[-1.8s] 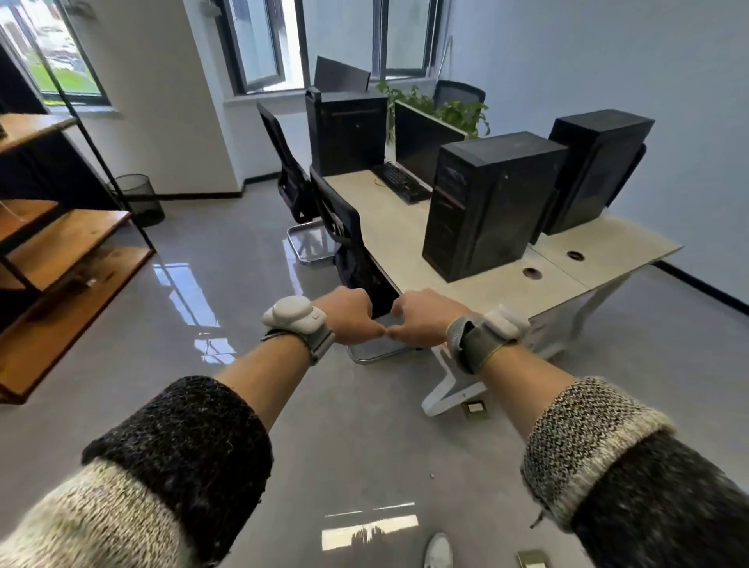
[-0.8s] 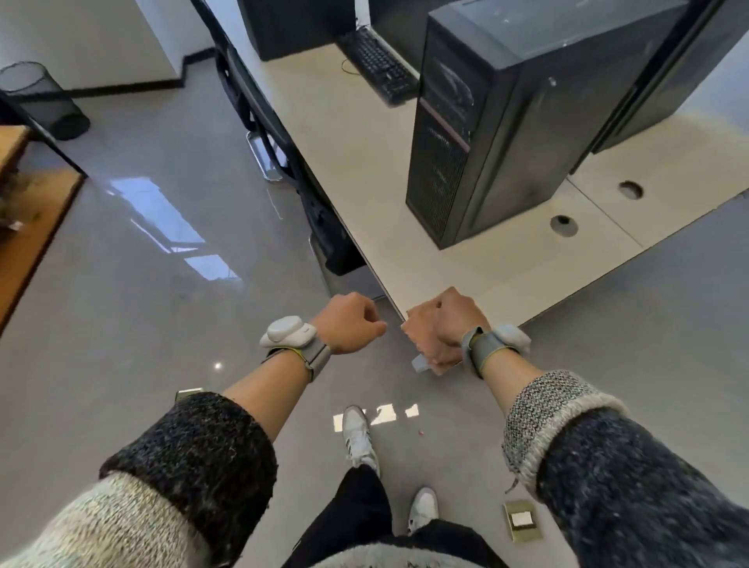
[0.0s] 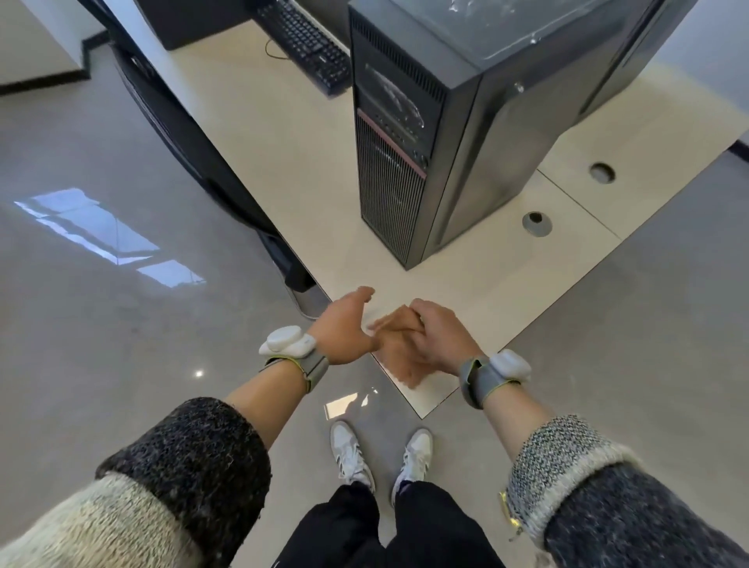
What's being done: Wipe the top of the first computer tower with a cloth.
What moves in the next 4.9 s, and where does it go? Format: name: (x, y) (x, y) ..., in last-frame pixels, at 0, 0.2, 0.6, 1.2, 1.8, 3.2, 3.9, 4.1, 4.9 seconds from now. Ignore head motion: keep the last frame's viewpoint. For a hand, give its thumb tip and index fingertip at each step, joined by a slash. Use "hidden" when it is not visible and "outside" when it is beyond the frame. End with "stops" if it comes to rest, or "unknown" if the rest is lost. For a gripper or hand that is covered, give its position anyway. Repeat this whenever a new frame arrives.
small peach-orange cloth: (400, 344) (410, 319) (369, 281) (314, 179) (445, 64) (427, 64) (477, 68) (386, 18) (455, 22)
left hand: (382, 340)/(374, 291) (397, 325)/(395, 302) (351, 251)/(354, 259) (287, 157)/(313, 171) outside outside/(434, 10) (423, 3)/(428, 40) (391, 55)/(408, 29) (401, 35)/(424, 30)
right hand: (409, 330)/(415, 327) (392, 303)/(402, 302) (383, 255)/(371, 248) (299, 177)/(287, 141) (445, 63)/(455, 56) (424, 60)/(422, 93) (486, 70)/(479, 102) (402, 33)/(405, 32) (457, 31)/(461, 50)

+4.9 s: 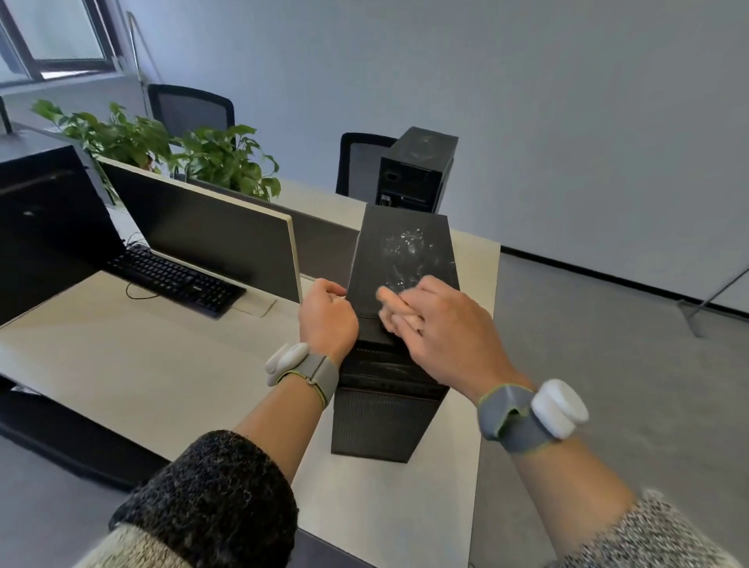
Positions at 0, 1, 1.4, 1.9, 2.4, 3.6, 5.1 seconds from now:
small peach-orange cloth: (396, 309) (464, 304) (361, 289) (366, 273) (469, 267) (471, 283) (464, 255)
left hand: (330, 300)/(344, 292) (330, 283)/(343, 293) (331, 287)/(342, 294) (333, 281)/(342, 298) (333, 281)/(344, 294) (336, 283)/(342, 283) (340, 274)/(340, 287)
right hand: (395, 311)/(399, 318) (468, 297)/(483, 319) (364, 291)/(376, 305) (368, 273)/(374, 285) (469, 271)/(479, 291) (472, 273)/(490, 291) (464, 254)/(469, 263)

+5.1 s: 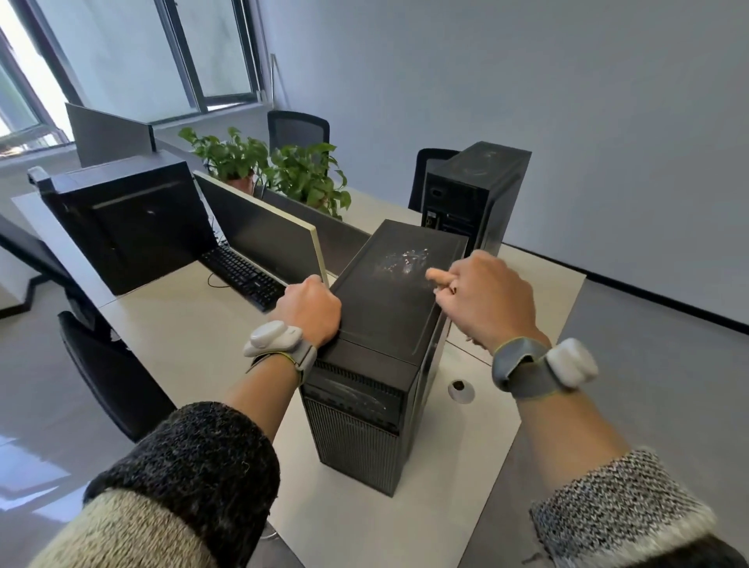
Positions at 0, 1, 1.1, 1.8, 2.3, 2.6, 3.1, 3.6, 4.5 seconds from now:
small peach-orange cloth: (444, 282) (348, 257) (358, 266) (352, 258) (457, 264) (349, 239) (466, 267) (376, 245) (391, 241)
left hand: (317, 287)/(320, 299) (317, 285)/(320, 298) (317, 285)/(319, 298) (318, 287)/(321, 301) (330, 280)/(333, 282) (337, 267)/(335, 280) stops
right hand: (444, 282)/(450, 292) (347, 252)/(359, 268) (355, 261)/(369, 277) (351, 254)/(362, 266) (459, 261)/(459, 278) (349, 239)/(360, 247) (465, 263)/(472, 276) (379, 242)/(386, 256) (393, 237)/(402, 253)

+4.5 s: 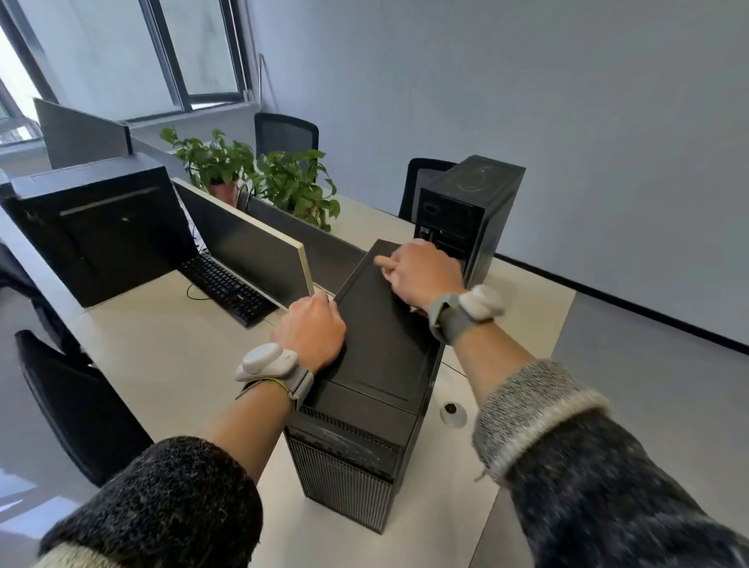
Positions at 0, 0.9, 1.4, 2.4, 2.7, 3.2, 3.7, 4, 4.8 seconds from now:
small peach-orange cloth: (386, 266) (427, 263) (377, 230) (445, 256) (452, 274) (452, 263) (444, 260) (411, 265) (420, 265)
right hand: (388, 263)/(397, 278) (430, 263)/(435, 278) (379, 229)/(386, 235) (450, 260)/(448, 273) (447, 270)/(449, 285) (448, 262)/(449, 276) (442, 262)/(439, 270) (414, 267)/(406, 273) (425, 267)/(403, 263)

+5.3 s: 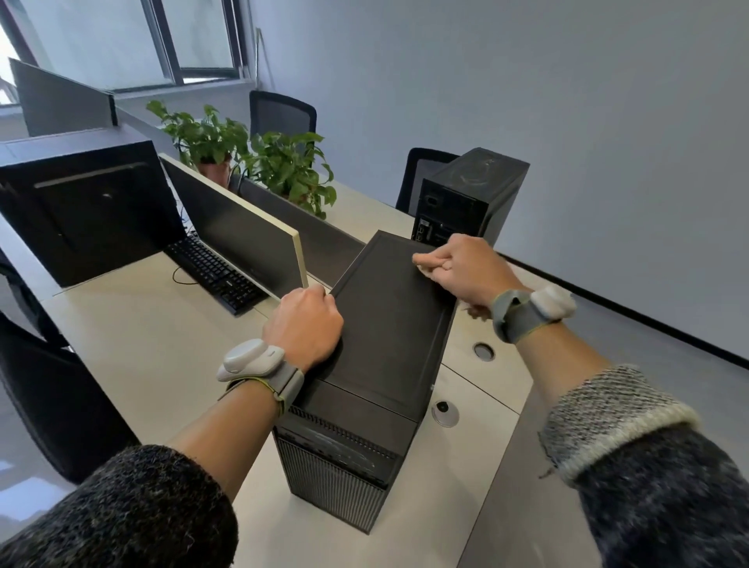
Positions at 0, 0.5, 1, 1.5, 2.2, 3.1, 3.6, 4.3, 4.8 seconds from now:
small peach-orange cloth: (427, 263) (416, 259) (396, 236) (380, 234) (367, 276) (397, 280) (420, 274) (414, 293) (441, 270)
right hand: (431, 268)/(419, 269) (417, 262)/(406, 261) (403, 239)/(401, 243) (386, 236)/(391, 248) (368, 278)/(355, 280) (399, 282)/(385, 282) (427, 277)/(411, 278) (421, 296)/(400, 299) (441, 274)/(423, 268)

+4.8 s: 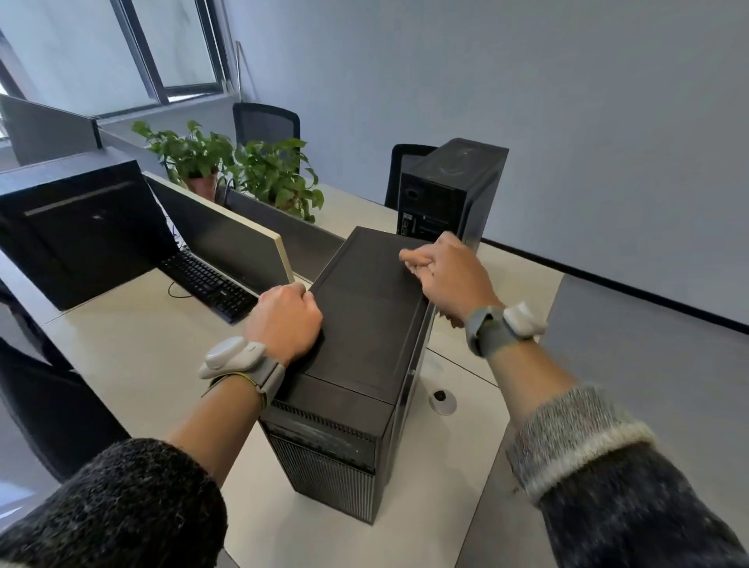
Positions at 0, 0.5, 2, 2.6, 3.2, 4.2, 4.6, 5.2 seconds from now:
small peach-orange cloth: (414, 259) (388, 299) (342, 346) (355, 278) (310, 300) (250, 413) (255, 409) (340, 350)
left hand: (301, 291)/(306, 310) (302, 289)/(307, 286) (259, 323)/(275, 346) (258, 325)/(278, 350) (262, 326)/(280, 351) (222, 384)/(240, 394) (236, 373)/(257, 374) (251, 378)/(255, 363)
right hand: (414, 263)/(397, 259) (382, 300)/(384, 307) (342, 350)/(321, 351) (356, 282)/(361, 292) (310, 307)/(317, 316) (244, 413)/(233, 418) (265, 411)/(247, 425) (340, 349)/(335, 362)

